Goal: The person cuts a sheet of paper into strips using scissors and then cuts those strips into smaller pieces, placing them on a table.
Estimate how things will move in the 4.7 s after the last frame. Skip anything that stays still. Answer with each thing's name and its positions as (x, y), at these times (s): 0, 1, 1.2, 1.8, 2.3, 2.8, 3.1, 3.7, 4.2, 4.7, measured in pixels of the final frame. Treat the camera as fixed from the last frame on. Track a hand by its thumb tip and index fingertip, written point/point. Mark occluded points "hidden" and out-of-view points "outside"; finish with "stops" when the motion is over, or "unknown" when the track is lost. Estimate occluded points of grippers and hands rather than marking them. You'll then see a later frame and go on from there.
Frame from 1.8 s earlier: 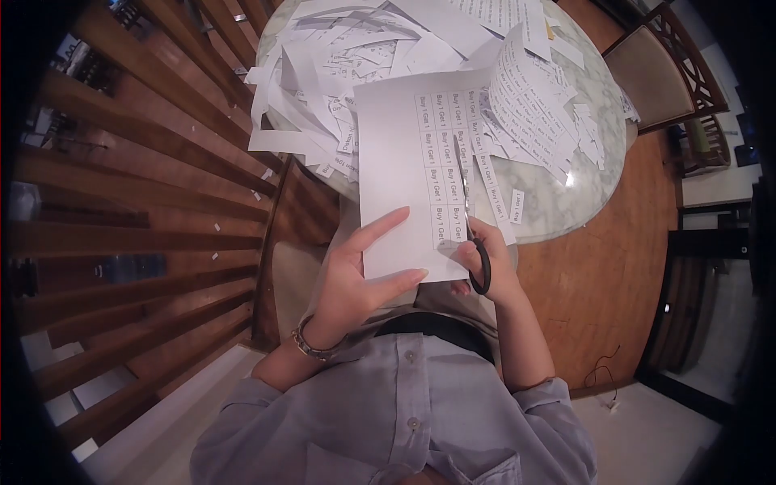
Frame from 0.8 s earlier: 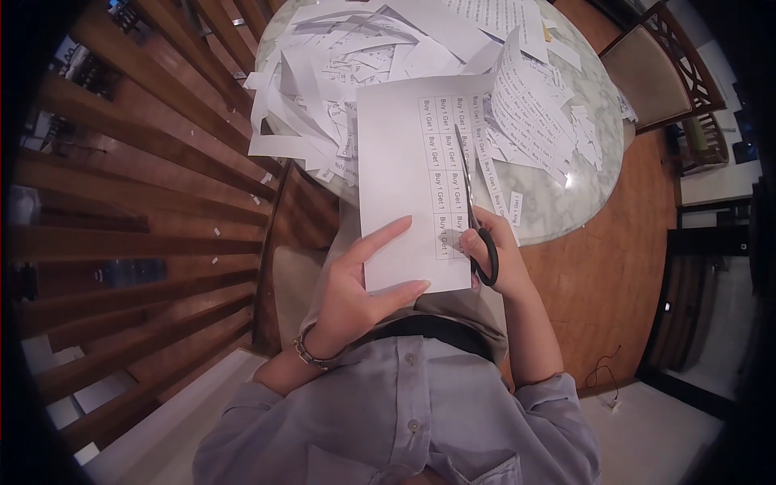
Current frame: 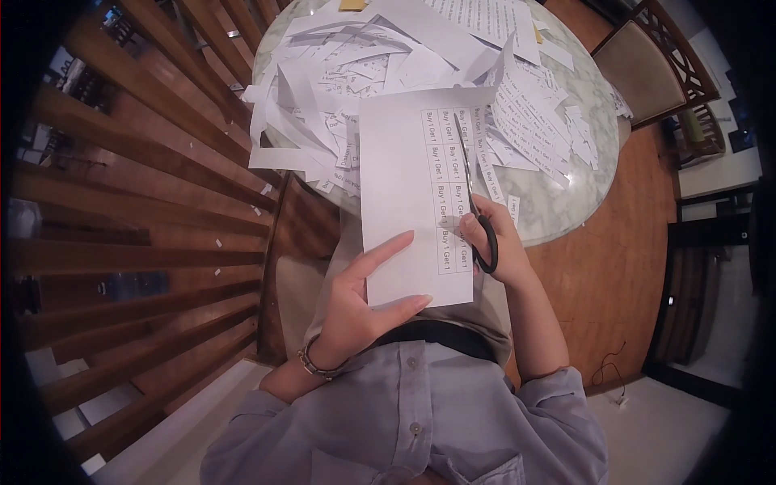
black-handled scissors: (473, 209) (483, 210) (501, 269) (468, 311) (466, 307) (464, 305) (466, 301) (466, 297) (467, 289) (466, 280)
printed coupon sheet: (434, 184) (436, 175) (436, 163) (441, 173) (441, 172) (441, 172) (448, 178) (449, 182) stops
left hand: (423, 298)/(410, 237) (422, 291)/(407, 232) (419, 276)/(403, 218) (427, 272)/(410, 219) (427, 273)/(411, 220) (425, 273)/(408, 219) (434, 283)/(420, 233) (434, 287)/(421, 237) (435, 292)/(422, 239) (436, 297)/(422, 242)
right hand: (452, 210)/(442, 211) (473, 223)/(459, 224) (516, 307)/(484, 294) (461, 352)/(449, 329) (459, 350)/(453, 328) (448, 340)/(450, 326) (467, 334)/(450, 320) (461, 326)/(450, 314) (452, 312)/(440, 297) (452, 299)/(433, 279)

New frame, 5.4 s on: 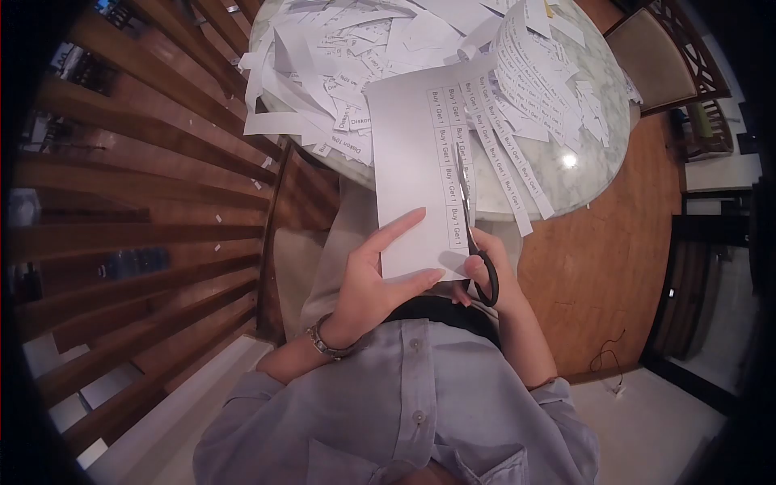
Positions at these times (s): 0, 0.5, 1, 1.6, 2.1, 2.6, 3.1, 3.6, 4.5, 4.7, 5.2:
black-handled scissors: (472, 240) (473, 235) (472, 227) (473, 210) (483, 189) (491, 179) (485, 177) (499, 273) (469, 298) stops
printed coupon sheet: (452, 153) (455, 156) (453, 154) (455, 156) (461, 159) (467, 162) (463, 162) (450, 140) stops
left hand: (437, 273)/(424, 214) (437, 275)/(426, 215) (440, 276)/(426, 216) (441, 278)/(429, 217) (441, 285)/(433, 223) (449, 292)/(442, 227) (445, 291)/(436, 223) (437, 261)/(422, 199) (450, 257)/(434, 201) stops
right hand: (461, 255)/(440, 238) (457, 247)/(442, 234) (453, 236)/(440, 225) (451, 216)/(442, 205) (469, 193)/(458, 196) (472, 177)/(457, 180) (468, 175)/(453, 181) (516, 326)/(477, 295) (476, 348)/(451, 320) (478, 349)/(450, 321) (459, 343)/(452, 319)

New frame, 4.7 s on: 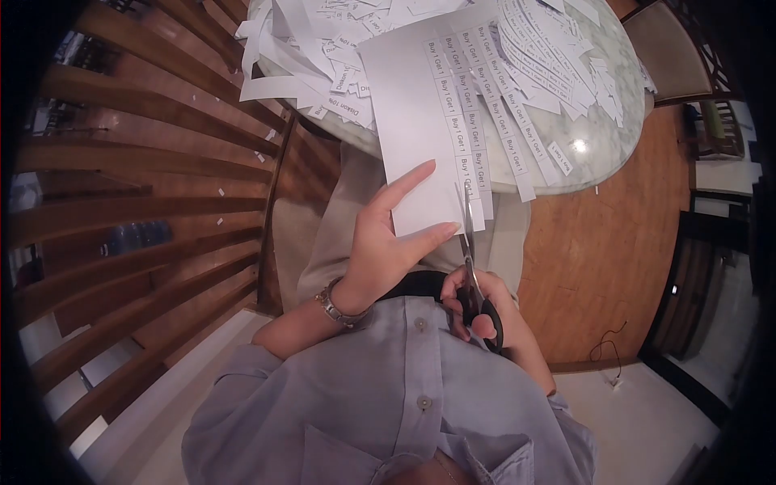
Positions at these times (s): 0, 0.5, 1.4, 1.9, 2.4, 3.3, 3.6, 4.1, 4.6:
black-handled scissors: (470, 273) (469, 268) (472, 257) (470, 253) (469, 252) (480, 238) (477, 233) (478, 225) (484, 217)
printed coupon sheet: (463, 107) (460, 105) (469, 117) (468, 117) (465, 115) (478, 127) (476, 120) (480, 123) (484, 128)
left hand: (450, 225)/(433, 166) (449, 224)/(431, 165) (449, 241)/(436, 174) (452, 239)/(438, 176) (451, 235)/(435, 174) (456, 253)/(447, 186) (456, 252)/(446, 182) (456, 255)/(449, 187) (461, 264)/(453, 191)
right hand: (477, 329)/(450, 297) (457, 321)/(452, 295) (469, 298)/(452, 277) (455, 293)/(447, 269) (460, 290)/(448, 267) (487, 270)/(445, 239) (481, 258)/(443, 233) (476, 244)/(446, 220) (483, 237)/(451, 214)

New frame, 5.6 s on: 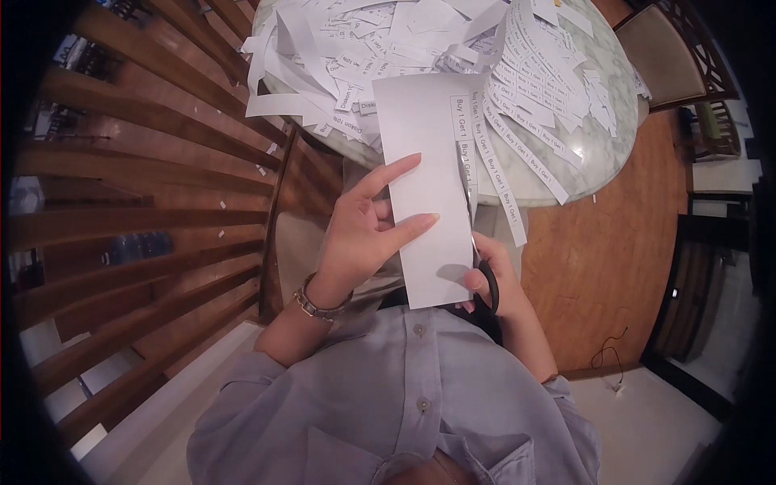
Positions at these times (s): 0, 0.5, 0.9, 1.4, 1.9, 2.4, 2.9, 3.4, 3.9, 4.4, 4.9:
black-handled scissors: (474, 249) (476, 240) (482, 231) (482, 224) (487, 218) (484, 213) (512, 240) (558, 216) (557, 228) (587, 237) (587, 235)
printed coupon sheet: (463, 158) (466, 164) (472, 168) (475, 166) (480, 171) (478, 170) (454, 121) (440, 112) (449, 132) (447, 116) (474, 109)
left hand: (430, 218)/(417, 157) (434, 230)/(422, 165) (441, 234)/(430, 168) (443, 240)/(434, 175) (442, 255)/(441, 186) (442, 247)/(439, 181) (383, 174)/(374, 132) (350, 165)/(339, 132) (356, 186)/(340, 130) (337, 148)/(317, 80) (378, 86)/(374, 42)
right hand: (470, 278)/(438, 241) (471, 271)/(440, 224) (475, 266)/(443, 217) (477, 255)/(447, 210) (489, 244)/(452, 201) (476, 234)/(449, 205) (528, 297)/(489, 260) (536, 215)/(528, 210) (528, 230)/(527, 226) (565, 225)/(561, 224) (566, 227)/(559, 227)

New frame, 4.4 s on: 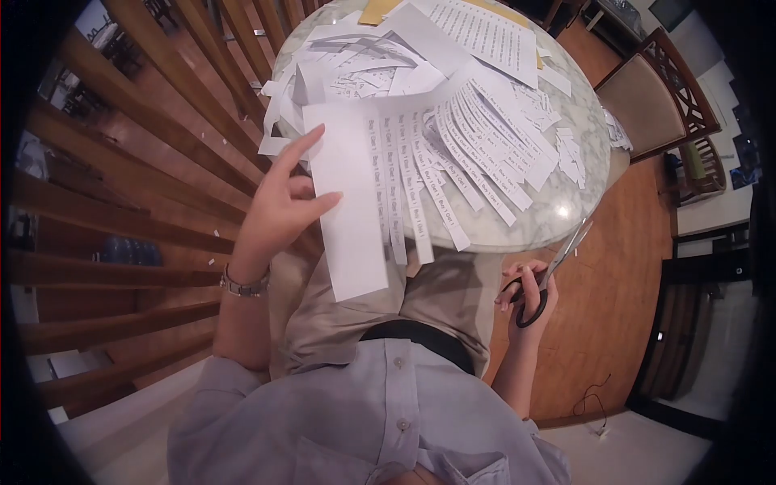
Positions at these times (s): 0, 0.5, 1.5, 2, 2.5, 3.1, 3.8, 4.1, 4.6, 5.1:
black-handled scissors: (546, 275) (546, 274) hidden hidden hidden (560, 269) (532, 291) (480, 320) (454, 309) (455, 299)
printed coupon sheet: (422, 172) (444, 167) hidden hidden hidden (469, 173) (467, 171) stops
left hand: (334, 191)/(324, 134) (370, 144)/(371, 107) unknown

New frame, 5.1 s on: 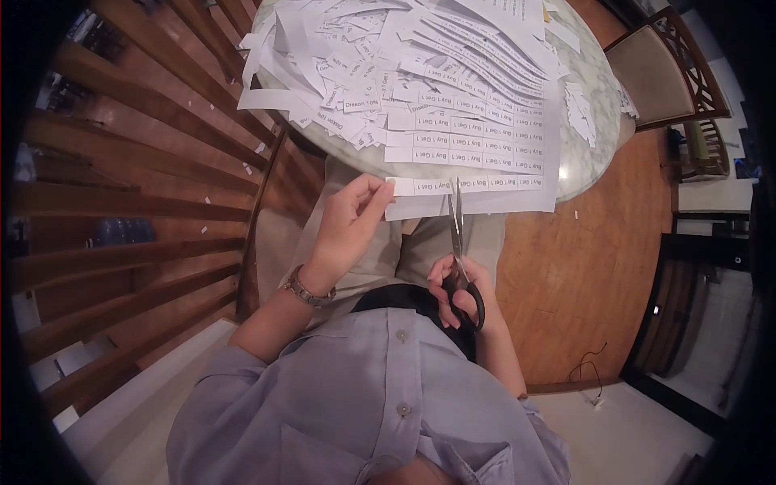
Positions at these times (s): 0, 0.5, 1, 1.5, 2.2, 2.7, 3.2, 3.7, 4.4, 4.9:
black-handled scissors: (458, 261) (432, 264) (428, 264) (428, 262) (428, 263) (428, 262) (458, 259) (452, 265) stops
small blank paper scrap: hidden hidden hidden hidden (408, 193) (397, 179) hidden hidden hidden hidden
left hand: (389, 185)/(391, 196) (393, 187)/(400, 197) (394, 191)/(399, 201) (395, 192)/(398, 202) (396, 191)/(400, 204) (382, 179)/(385, 190) (333, 102)/(326, 105) (414, 187)/(418, 159) (416, 189)/(421, 169) (410, 198)/(419, 184)
right hand: (445, 294)/(434, 272) (414, 302)/(409, 279) (406, 296)/(405, 278) (405, 291)/(405, 274) (405, 290)/(407, 276) (406, 294)/(408, 278) (434, 293)/(432, 270) (436, 304)/(429, 279) (438, 306)/(428, 280) (467, 303)/(427, 274)

